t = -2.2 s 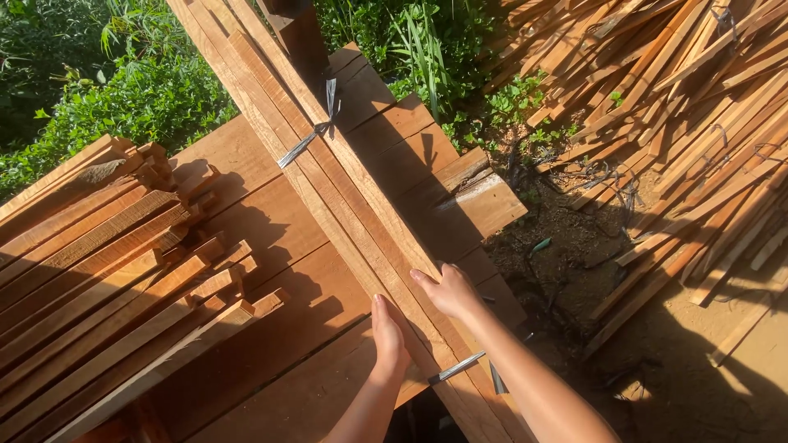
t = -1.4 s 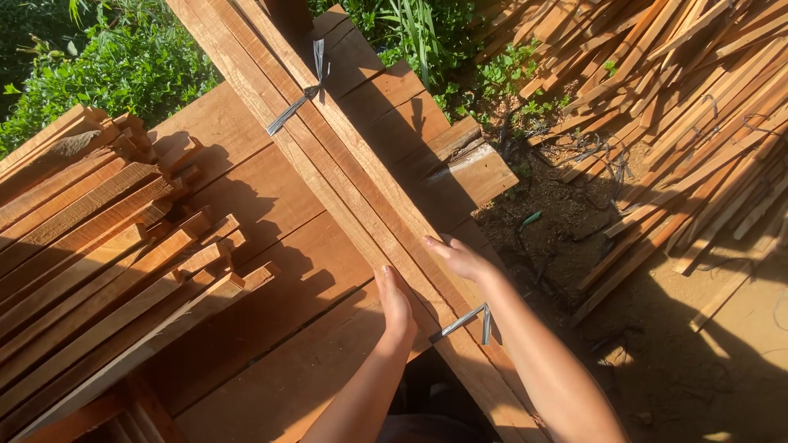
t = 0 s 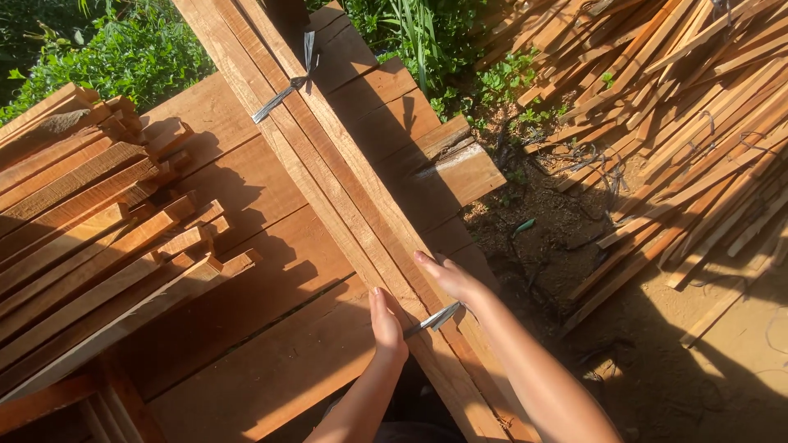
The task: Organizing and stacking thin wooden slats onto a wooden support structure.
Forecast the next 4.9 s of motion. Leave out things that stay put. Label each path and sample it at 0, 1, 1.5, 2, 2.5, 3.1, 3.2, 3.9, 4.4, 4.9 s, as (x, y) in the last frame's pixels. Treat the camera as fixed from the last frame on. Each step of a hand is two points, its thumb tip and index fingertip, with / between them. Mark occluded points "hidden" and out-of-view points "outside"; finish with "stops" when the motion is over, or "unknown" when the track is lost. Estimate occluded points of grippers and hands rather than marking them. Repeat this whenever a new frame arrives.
tied bundle of wooden slats: (348, 201) (348, 198) (223, 162) stops
pale pointed wooden slat: (105, 335) (105, 335) (105, 335) (105, 335) (105, 335) (105, 335) (105, 335) outside outside outside
left hand: (379, 289)/(372, 288) (389, 291)/(354, 279) (298, 358)/(256, 328) outside outside outside outside outside outside outside
right hand: (411, 253)/(431, 266) (423, 261)/(429, 259) (308, 351)/(327, 308) outside outside outside outside outside outside outside

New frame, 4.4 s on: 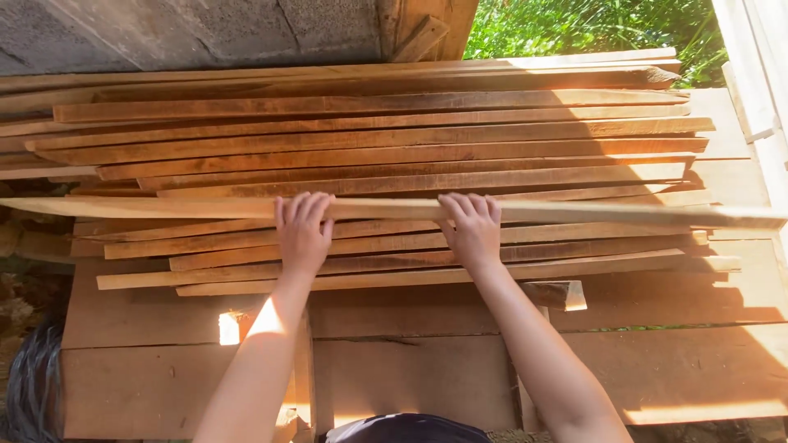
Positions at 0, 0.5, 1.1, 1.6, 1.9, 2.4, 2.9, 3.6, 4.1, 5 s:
pale pointed wooden slat: (394, 209) (390, 175) stops
short pointed wooden slat: (431, 277) (431, 277) (405, 281) (382, 361) (372, 409) (382, 341) (390, 381) (395, 408) (389, 408) (394, 397)
left hand: (333, 221)/(332, 198) (366, 294)/(348, 255) (340, 293)/(345, 272) (319, 385)/(312, 348) (392, 413)/(376, 387) (372, 352)/(361, 332) (365, 391)/(363, 376) (372, 418)/(365, 398) (368, 442)/(357, 405) (358, 413)/(354, 397)
right hand: (434, 219)/(438, 195) (420, 292)/(423, 249) (446, 287)/(438, 272) (450, 369)/(452, 338) (416, 421)/(414, 387) (412, 353)/(422, 329) (427, 389)/(435, 371) (434, 425)/(443, 404) (430, 426)/(442, 399) (444, 418)/(447, 398)

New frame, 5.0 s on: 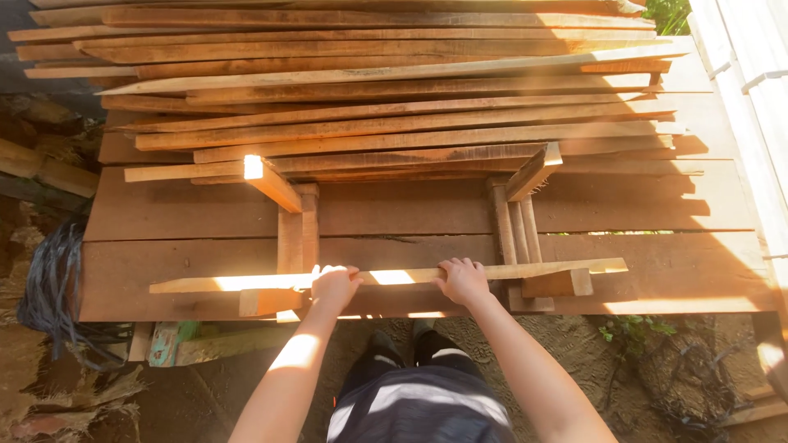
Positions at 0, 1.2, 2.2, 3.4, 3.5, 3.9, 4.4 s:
long dark-streaked wooden slat: (400, 159) (400, 159) (397, 157) (415, 233) (412, 236) (408, 237) (407, 264)
left hand: (358, 282)/(355, 272) (360, 284)/(355, 270) (342, 175)/(331, 152) (354, 247)/(354, 230) (359, 249)/(358, 230) (367, 254)/(351, 233) (368, 282)/(348, 258)
right hand: (437, 281)/(441, 269) (425, 278)/(431, 266) (448, 169)/(452, 144) (462, 248)/(485, 235) (461, 245)/(474, 235) (427, 238)/(441, 228) (429, 264)/(440, 255)

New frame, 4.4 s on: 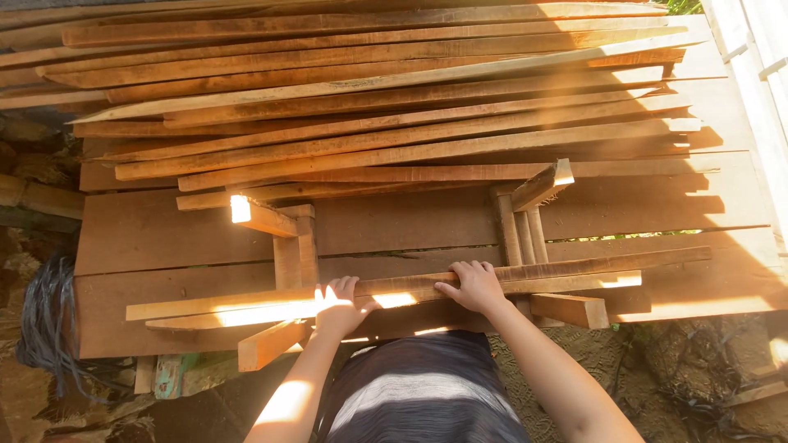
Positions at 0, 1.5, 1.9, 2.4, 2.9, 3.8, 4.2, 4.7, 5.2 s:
short pointed wooden slat: (396, 300) (396, 300) (396, 300) (396, 300) (402, 303) (402, 253) (397, 246) (397, 246) (407, 284)
long dark-streaked wooden slat: (416, 284) (417, 287) (415, 287) (417, 281) (414, 286) (418, 293) (417, 291) (416, 301) (416, 301)
left hand: (377, 305)/(356, 279) (388, 312)/(374, 285) (387, 310)/(376, 279) (384, 308)/(376, 276) (373, 323)/(378, 287) (366, 267)/(368, 251) (381, 308)/(382, 288) (379, 272)/(369, 253) (382, 307)/(367, 280)
right hand: (439, 286)/(451, 273) (415, 295)/(427, 282) (407, 293)/(435, 286) (411, 293)/(427, 272) (430, 317)/(424, 276) (444, 259)/(433, 243) (448, 296)/(457, 278) (431, 261)/(440, 246) (440, 283)/(444, 274)

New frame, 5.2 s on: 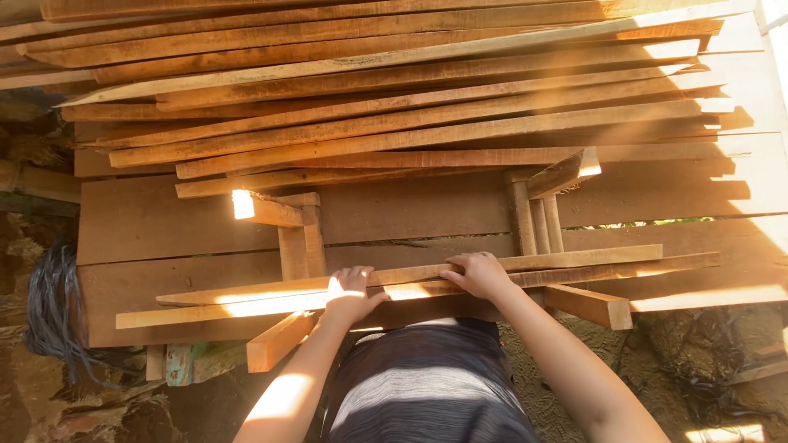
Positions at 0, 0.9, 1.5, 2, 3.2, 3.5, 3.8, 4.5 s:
orange-brown wooden slat: (449, 133) (449, 133) (449, 133) (449, 133) (415, 130) (405, 205) (403, 249) (418, 261)
left hand: (387, 298)/(370, 270) (383, 298)/(369, 267) (387, 302)/(372, 275) (383, 245)/(372, 244) (340, 150)/(333, 119) (329, 230)/(323, 195) (354, 263)/(354, 240) (380, 289)/(366, 258)
right hand: (446, 273)/(450, 263) (432, 276)/(438, 264) (424, 286)/(449, 274) (443, 218)/(449, 203) (472, 136)/(477, 103) (462, 207)/(468, 182) (457, 255)/(457, 233) (434, 266)/(445, 254)

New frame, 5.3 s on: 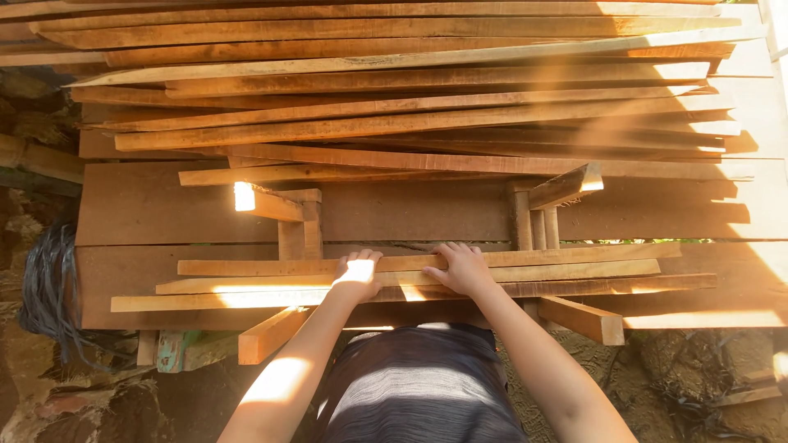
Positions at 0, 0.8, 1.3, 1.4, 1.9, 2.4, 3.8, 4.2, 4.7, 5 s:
orange-brown wooden slat: (425, 262) (436, 250) stops
long golden-brown wooden slat: (421, 121) (421, 121) (421, 121) (421, 121) (421, 121) (429, 116) (429, 212) (426, 227) (429, 232) (435, 235)
left hand: (377, 285)/(379, 255) (367, 239)/(373, 233) (350, 169)/(348, 144) (352, 171)/(348, 141) (345, 172)/(343, 153) (351, 144)/(341, 121) (368, 228)/(359, 208) (371, 243)/(357, 223) (406, 290)/(396, 254) (405, 297)/(402, 259)
right hand: (427, 269)/(434, 253) (439, 222)/(443, 213) (446, 170)/(452, 142) (450, 171)/(450, 147) (463, 171)/(461, 148) (459, 132)/(465, 98) (462, 221)/(464, 201) (454, 227)/(457, 218) (440, 236)/(446, 221) (437, 241)/(448, 227)

